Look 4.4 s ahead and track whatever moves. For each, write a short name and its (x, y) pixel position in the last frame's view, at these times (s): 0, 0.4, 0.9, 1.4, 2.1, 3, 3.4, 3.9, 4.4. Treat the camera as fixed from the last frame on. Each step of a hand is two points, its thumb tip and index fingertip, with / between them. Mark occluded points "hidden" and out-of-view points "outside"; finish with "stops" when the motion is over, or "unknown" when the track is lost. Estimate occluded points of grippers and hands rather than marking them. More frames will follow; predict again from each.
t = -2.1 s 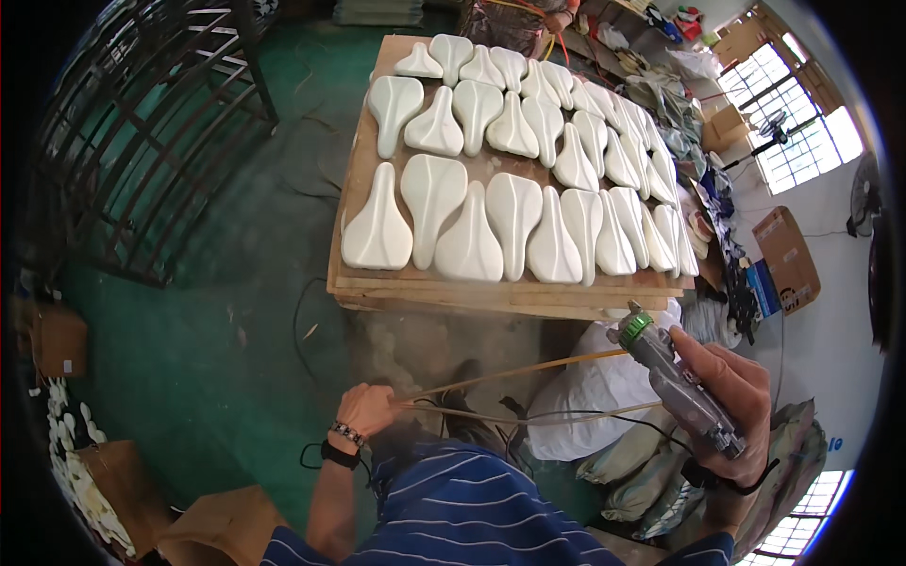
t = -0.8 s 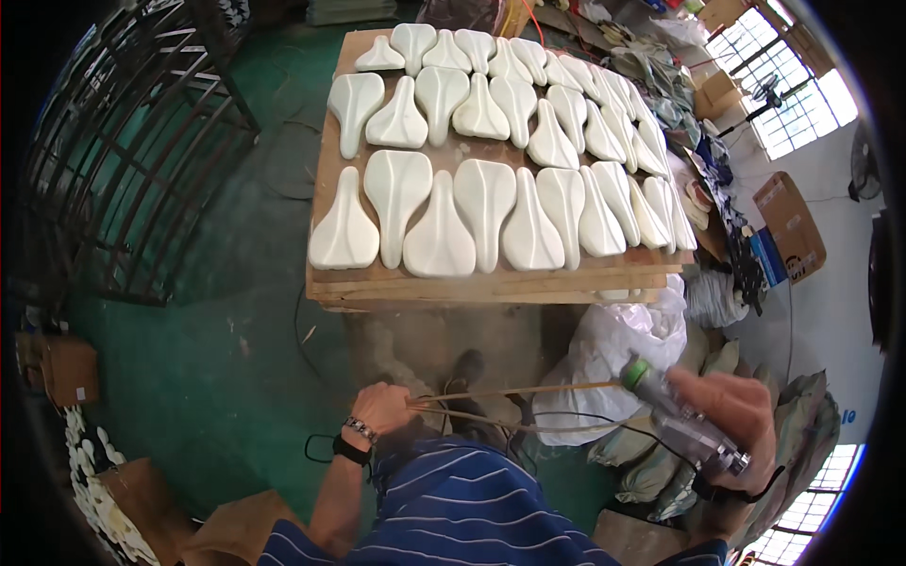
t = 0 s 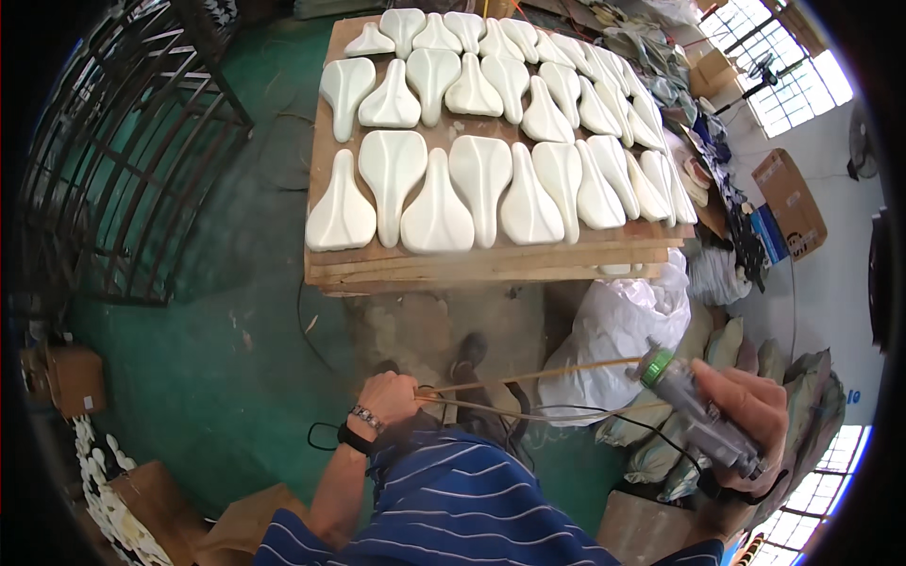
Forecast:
metal spray gun with green nozzle: (701, 410) (708, 421) (753, 334) (749, 313) (771, 303) (780, 304) (787, 276) (781, 294) (786, 281)
pair of yellowish spray hoses: (524, 395) (549, 396) (638, 380) (655, 359) (691, 340) (703, 337) (714, 327) (716, 328) (719, 312)
left hand: (435, 397)/(407, 399) (457, 404)/(429, 405) (570, 427)/(539, 429) (594, 403)/(558, 410) (637, 374)/(604, 388) (649, 368)/(621, 381) (659, 364)/(629, 379) (663, 365)/(639, 381) (674, 344)/(645, 360)
right hand: (679, 451)/(693, 371) (700, 440)/(709, 374) (752, 354)/(744, 301) (751, 333)/(744, 271) (776, 315)/(766, 270) (781, 316)/(776, 275) (785, 297)/(783, 256) (784, 302)/(776, 265) (790, 302)/(778, 259)

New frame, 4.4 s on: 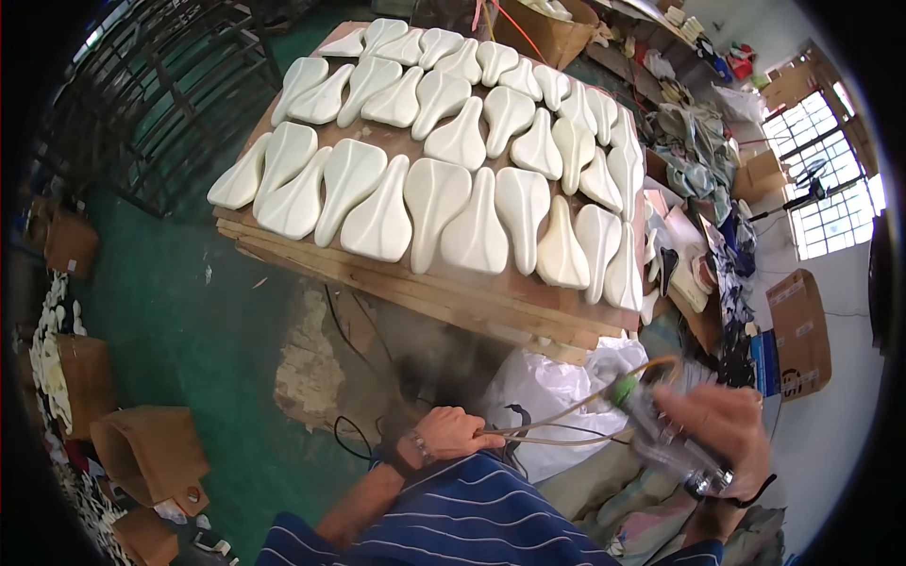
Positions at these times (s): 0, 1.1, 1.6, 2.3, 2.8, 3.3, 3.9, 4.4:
metal spray gun with green nozzle: (665, 433) (727, 438) (737, 436) (758, 382) (761, 408) (765, 410) (744, 455) (748, 443)
pair of yellowish spray hoses: (556, 429) (596, 437) (612, 437) (613, 424) (623, 439) (624, 445) (621, 450) (619, 455)
left hand: (505, 441)/(469, 442) (541, 446)/(504, 446) (545, 445)/(507, 444) (545, 443)/(510, 440) (549, 447)/(514, 444) (556, 452)/(517, 449) (556, 455)/(520, 451) (561, 459)/(526, 455)
right hand: (656, 476)/(665, 387) (699, 456)/(711, 392) (715, 461)/(727, 398) (724, 424)/(739, 361) (731, 449)/(746, 391) (739, 450)/(751, 395) (720, 498)/(738, 436) (725, 466)/(737, 421)

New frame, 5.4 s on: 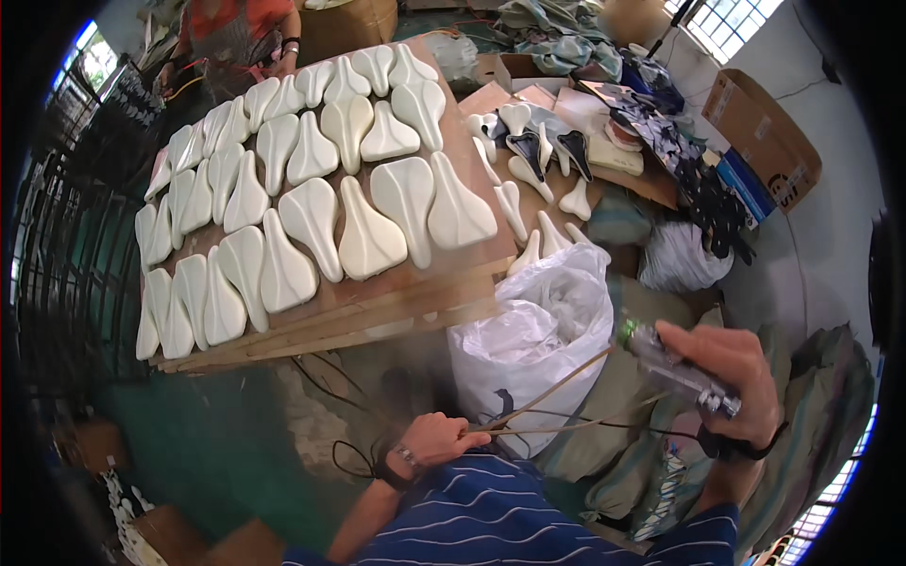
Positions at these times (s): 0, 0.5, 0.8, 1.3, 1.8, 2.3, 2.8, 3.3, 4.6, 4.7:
metal spray gun with green nozzle: (675, 368) (694, 381) (688, 396) (565, 356) (517, 353) hidden hidden hidden hidden hidden
pair of yellowish spray hoses: (546, 410) (552, 411) (557, 420) (509, 429) (502, 416) (502, 416) hidden hidden hidden hidden
wooden board loaded with white saddles: (300, 184) (300, 184) (300, 184) (300, 184) (300, 194) (259, 188) (248, 191) (187, 206) (129, 226) (134, 240)
left hand: (488, 437)/(454, 441) (489, 436)/(454, 441) (482, 437)/(449, 441) (403, 407)/(394, 389) (316, 407)/(314, 396) (198, 349)/(205, 336) (201, 353)/(202, 343) (135, 379)/(136, 368) (77, 372)/(78, 366) (74, 393)/(75, 388)
right hand: (686, 391)/(669, 315) (683, 422)/(686, 347) (683, 425)/(684, 366) (552, 365)/(558, 369) (514, 236)/(505, 254) (557, 166)/(560, 191) (586, 113)/(575, 120) (467, 180)/(454, 173) (167, 315)/(173, 302) (136, 326)/(140, 324)

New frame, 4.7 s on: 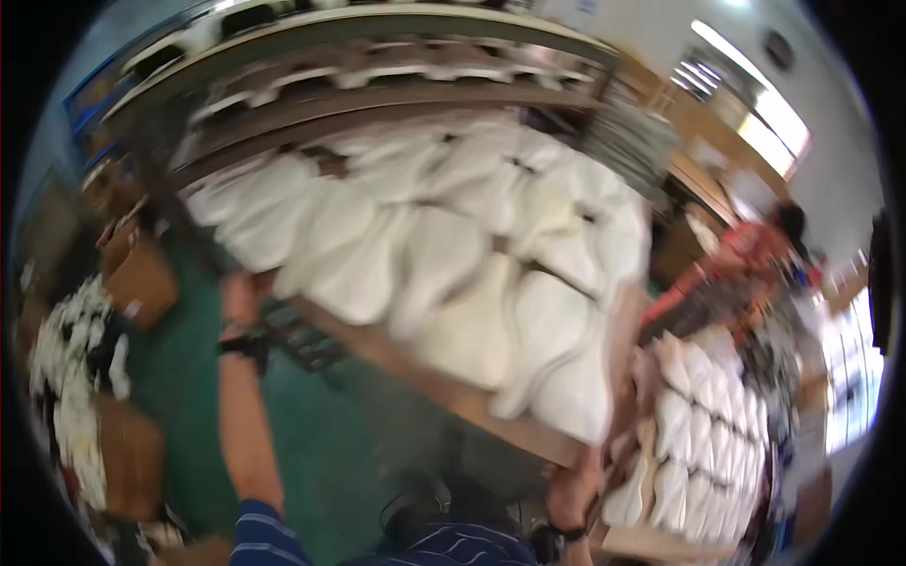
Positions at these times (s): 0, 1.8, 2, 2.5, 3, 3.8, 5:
wooden board loaded with white saddles: (453, 248) (392, 206) (375, 187) (396, 159) (402, 158) hidden hidden
left hand: (236, 270)/(245, 265) (193, 245)/(202, 244) (196, 234)/(204, 235) (266, 203)/(274, 213) (321, 180)/(330, 195) (340, 194)/(343, 203) (481, 526)/(478, 523)
right hand: (585, 443)/(570, 436) (483, 349)/(470, 347) (498, 302)/(488, 315) (544, 175)/(553, 177) (540, 135)/(551, 141) (398, 411)/(407, 419) outside

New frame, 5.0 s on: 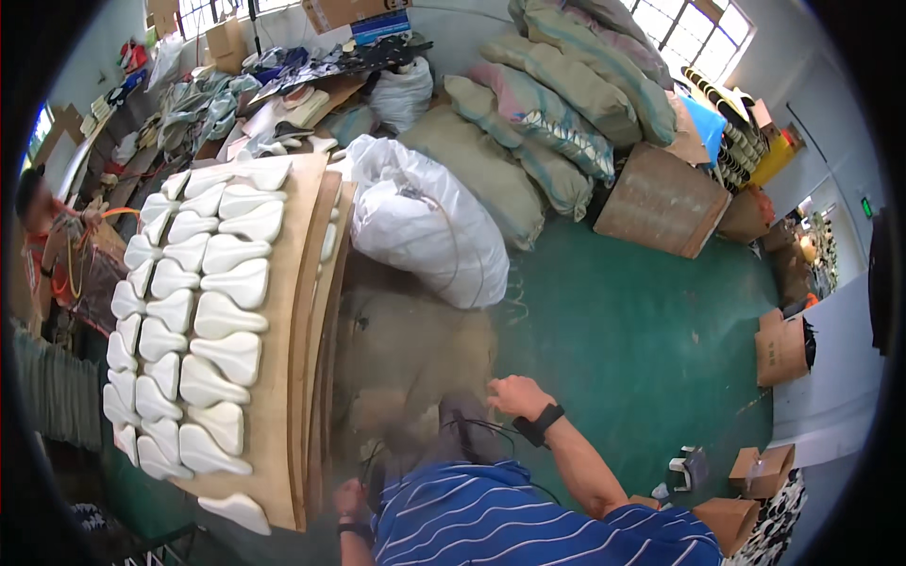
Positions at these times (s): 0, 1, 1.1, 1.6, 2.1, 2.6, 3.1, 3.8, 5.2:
metal spray gun with green nozzle: (401, 188) (405, 180) (402, 173) (415, 143) (248, 365) (232, 355) outside outside (66, 428)
pair of yellowish spray hoses: (453, 248) (460, 257) (459, 254) (424, 201) (407, 278) (386, 398) (368, 538) outside outside
white foam bicycle saddle: (238, 511) (238, 511) (238, 511) (238, 511) (238, 511) (238, 511) (238, 511) (241, 540) (231, 539)
left hand: (358, 486)/(358, 487) (485, 501)/(493, 503) (493, 500)/(498, 501) (420, 479)/(419, 478) (386, 395)/(333, 372) (379, 419)/(355, 409) (442, 551)/(435, 545) (249, 544)/(249, 547) (394, 529)/(397, 533)
right hand: (489, 400)/(495, 391) (419, 211)/(427, 214) (412, 197)/(422, 204) (436, 198)/(437, 200) (289, 399)/(275, 373) (278, 519)/(247, 495) (157, 249)/(60, 246) (418, 563)/(357, 515) unknown

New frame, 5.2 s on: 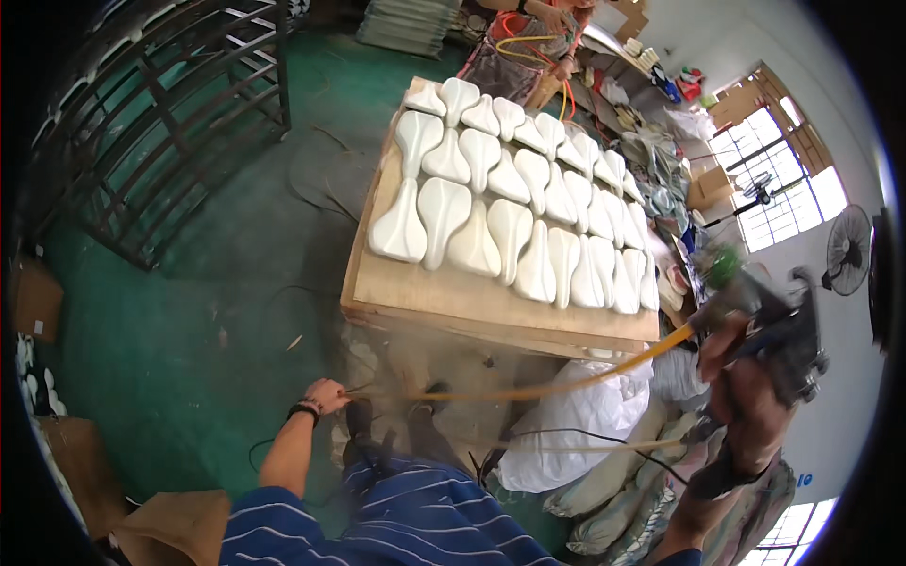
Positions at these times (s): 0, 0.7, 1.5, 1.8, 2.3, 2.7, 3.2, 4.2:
metal spray gun with green nozzle: (764, 318) (600, 361) (600, 371) (612, 390) (638, 350) (641, 346) (668, 373) (688, 355)
pair of yellowish spray hoses: (517, 399) (462, 405) (468, 412) (477, 407) (512, 403) (513, 399) (527, 405) (574, 389)
left hand: (359, 396)/(348, 394) (374, 413)/(353, 417) (391, 410)/(369, 416) (398, 407)/(377, 411) (418, 406)/(394, 408) (422, 406)/(397, 409) (430, 406)/(411, 408) (482, 412)/(465, 414)
right hand: (739, 378)/(739, 307) (600, 385)/(590, 320) (604, 412)/(586, 330) (621, 425)/(597, 352) (639, 386)/(627, 318) (640, 373)/(634, 305) (658, 403)/(657, 349) (684, 372)/(679, 326)

